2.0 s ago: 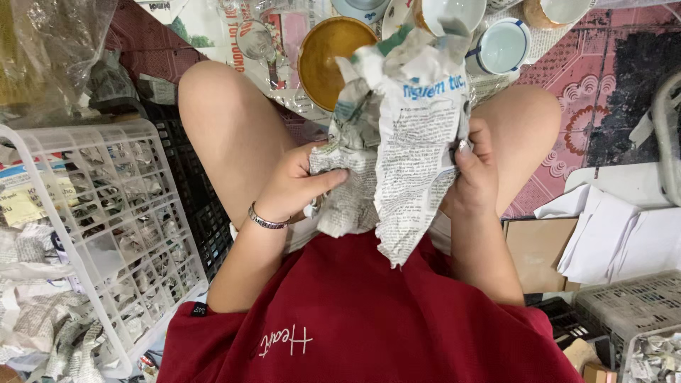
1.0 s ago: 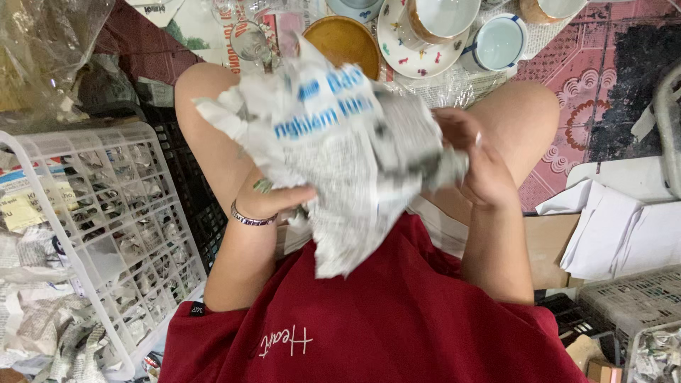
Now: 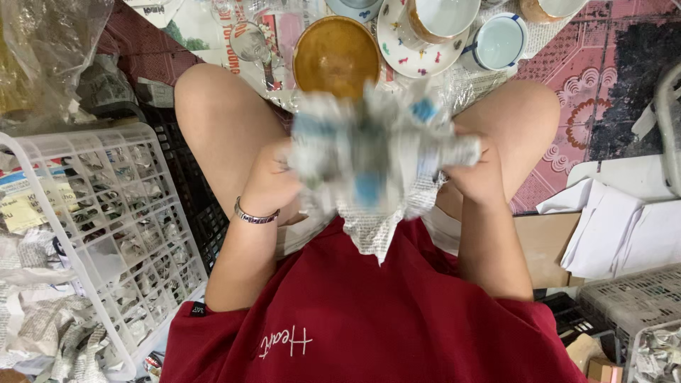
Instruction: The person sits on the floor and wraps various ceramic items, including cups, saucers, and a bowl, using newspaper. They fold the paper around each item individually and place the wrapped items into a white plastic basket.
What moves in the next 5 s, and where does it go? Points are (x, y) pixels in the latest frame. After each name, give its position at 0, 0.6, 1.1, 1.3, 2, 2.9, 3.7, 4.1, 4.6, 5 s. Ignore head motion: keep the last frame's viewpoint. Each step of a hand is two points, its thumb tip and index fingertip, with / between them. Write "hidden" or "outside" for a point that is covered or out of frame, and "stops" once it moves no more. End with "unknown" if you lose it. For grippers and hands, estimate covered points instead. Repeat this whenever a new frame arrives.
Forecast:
torn newspaper with blue headline: (375, 160) (362, 172) (365, 203) (362, 179) (366, 142) (372, 130) (390, 166) (381, 176) (385, 131) (383, 127)
left hand: (324, 178)/(331, 158) (303, 161)/(319, 168) (343, 181)/(346, 189) (323, 174)/(338, 159) (335, 167)/(343, 138) (348, 144)/(340, 129) (321, 162)/(333, 167) (368, 192)/(366, 192) (305, 139)/(346, 107) (379, 175)/(360, 126)
right hand: (431, 157)/(430, 141) (453, 219)/(426, 153) (380, 192)/(367, 160) (407, 162)/(399, 152) (443, 130)/(430, 90) (392, 169)/(396, 127) (430, 163)/(417, 136) (391, 189)/(380, 140) (414, 129)/(407, 113) (409, 128)/(410, 113)

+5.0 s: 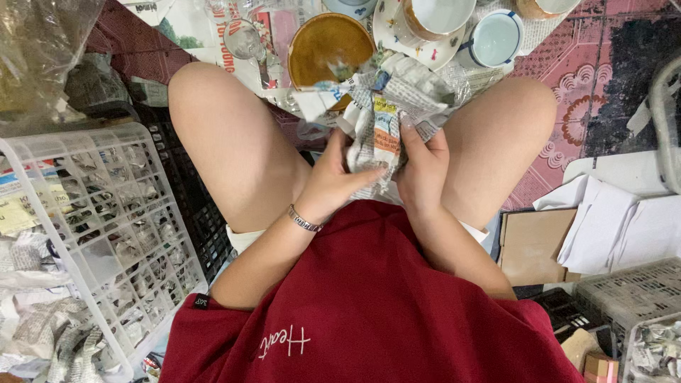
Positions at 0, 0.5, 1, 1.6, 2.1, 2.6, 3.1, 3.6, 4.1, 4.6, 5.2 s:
torn newspaper with blue headline: (383, 122) (355, 140) (351, 121) (366, 141) (371, 167) (365, 153) (328, 144) (251, 118) (312, 91) (319, 54) (304, 58)
amber brown bowl: (331, 57) (331, 57) (331, 57) (331, 57) (331, 57) (331, 57) (331, 57) (327, 56) (353, 47) (376, 32) (347, 48)
left hand: (379, 171)/(359, 122) (345, 144)/(354, 137) (347, 143)/(354, 126) (354, 157)/(349, 132) (370, 186)/(370, 110) (356, 148)/(369, 126) (328, 155)/(326, 137) (245, 126)/(246, 107) (304, 91)/(306, 84) (323, 63)/(320, 70) (303, 94)/(303, 90)
right hand: (409, 124)/(410, 108) (392, 157)/(387, 153) (387, 158)/(362, 138) (373, 161)/(372, 144) (394, 187)/(382, 170) (375, 171)/(368, 138) (349, 155)/(348, 139) (355, 128)/(341, 79) (367, 100)/(368, 84) (376, 96)/(375, 87) (358, 102)/(346, 76)

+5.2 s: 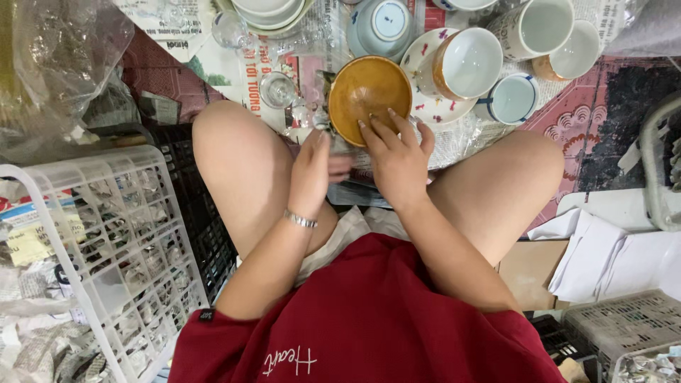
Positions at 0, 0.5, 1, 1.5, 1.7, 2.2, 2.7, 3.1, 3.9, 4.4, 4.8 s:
newspaper sheet with light blue panel: hidden hidden hidden hidden hidden (414, 28) (350, 164) (373, 201) (377, 196) (364, 183) (367, 193)
left hand: (322, 137)/(320, 128) (353, 166)/(356, 146) (349, 142)/(357, 134) (343, 148)/(352, 140) (340, 147)/(349, 139) (325, 150)/(323, 99) (330, 200)/(322, 128) (375, 235)/(348, 158) (313, 185)/(347, 179) (303, 179)/(339, 167) (326, 212)/(331, 160)
right hand: (375, 148)/(366, 125) (372, 158)/(369, 122) outside unknown

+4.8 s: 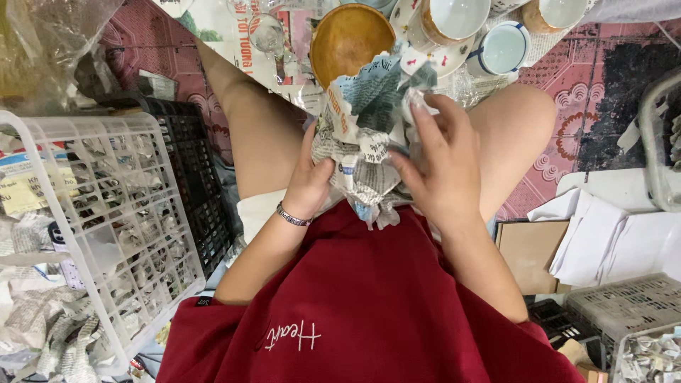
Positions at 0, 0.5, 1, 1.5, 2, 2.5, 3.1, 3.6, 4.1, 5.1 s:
newspaper sheet with light blue panel: (367, 138) (357, 131) (323, 146) (321, 138) (312, 131) (292, 123) (306, 148) (315, 152) (283, 187) (348, 140)
clear drinking glass: hidden hidden (348, 144) (368, 155) outside outside outside outside stops
left hand: (325, 160)/(330, 116) (312, 143)/(324, 115) (314, 153)/(327, 149) (315, 145)/(323, 133) (283, 122)/(308, 113) (272, 136)/(292, 129) (293, 150)/(309, 148) (291, 152)/(306, 146) (285, 161)/(300, 153) (350, 153)/(321, 83)
right hand: (387, 157)/(406, 108) (404, 156)/(412, 148) (363, 203)/(356, 176) (369, 184)/(377, 169) outside outside (588, 13)/(600, 22) (579, 48)/(597, 36) (412, 149)/(362, 151) (391, 134)/(387, 124)

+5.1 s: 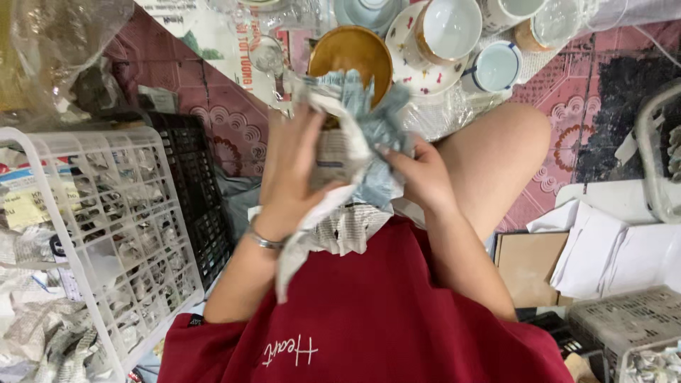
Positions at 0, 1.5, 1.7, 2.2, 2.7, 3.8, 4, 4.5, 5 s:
newspaper sheet with light blue panel: (346, 160) (371, 164) (378, 190) (354, 144) (336, 141) (321, 156) (323, 153) (340, 148) (370, 182)
left hand: (348, 175)/(318, 108) (352, 154)/(322, 105) (341, 236)/(354, 132) (275, 128)/(273, 118) (273, 129)/(268, 127) (258, 144)/(254, 140) (254, 143)/(253, 140) (292, 168)/(219, 110) (341, 181)/(340, 124)
right hand: (388, 152)/(384, 143) (410, 154)/(402, 141) (400, 175)/(390, 165) (452, 160)/(430, 136) (409, 188)/(433, 123) (413, 171)/(399, 166) (402, 184)/(391, 176) (427, 189)/(413, 176) (459, 218)/(467, 177)

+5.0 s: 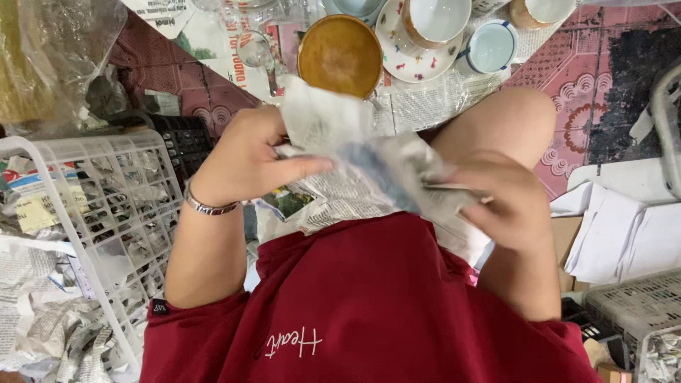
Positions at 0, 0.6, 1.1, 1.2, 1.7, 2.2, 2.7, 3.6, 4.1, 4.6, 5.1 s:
newspaper sheet with light blue panel: (356, 170) (362, 133) (351, 135) (373, 205) (335, 158) (338, 132) (350, 164) (371, 149) (375, 205) (362, 194) (363, 171)
left hand: (327, 171)/(324, 112) (303, 131)/(306, 106) (300, 156)/(306, 142) (298, 172)/(307, 169) (295, 174)/(299, 168) (296, 148)/(284, 157) (347, 203)/(304, 112) (343, 179)/(348, 149) (335, 173)/(348, 150) (336, 169)/(354, 143) (341, 157)/(347, 144)
right hand: (451, 205)/(455, 161) (421, 146)/(410, 141) (436, 157)/(427, 148) (440, 161)/(430, 145) (397, 163)/(391, 153) (390, 137)/(401, 119) (417, 158)/(409, 149) (413, 178)/(407, 148) (417, 176)/(412, 176) (399, 167)/(391, 160) (392, 167)/(382, 152)

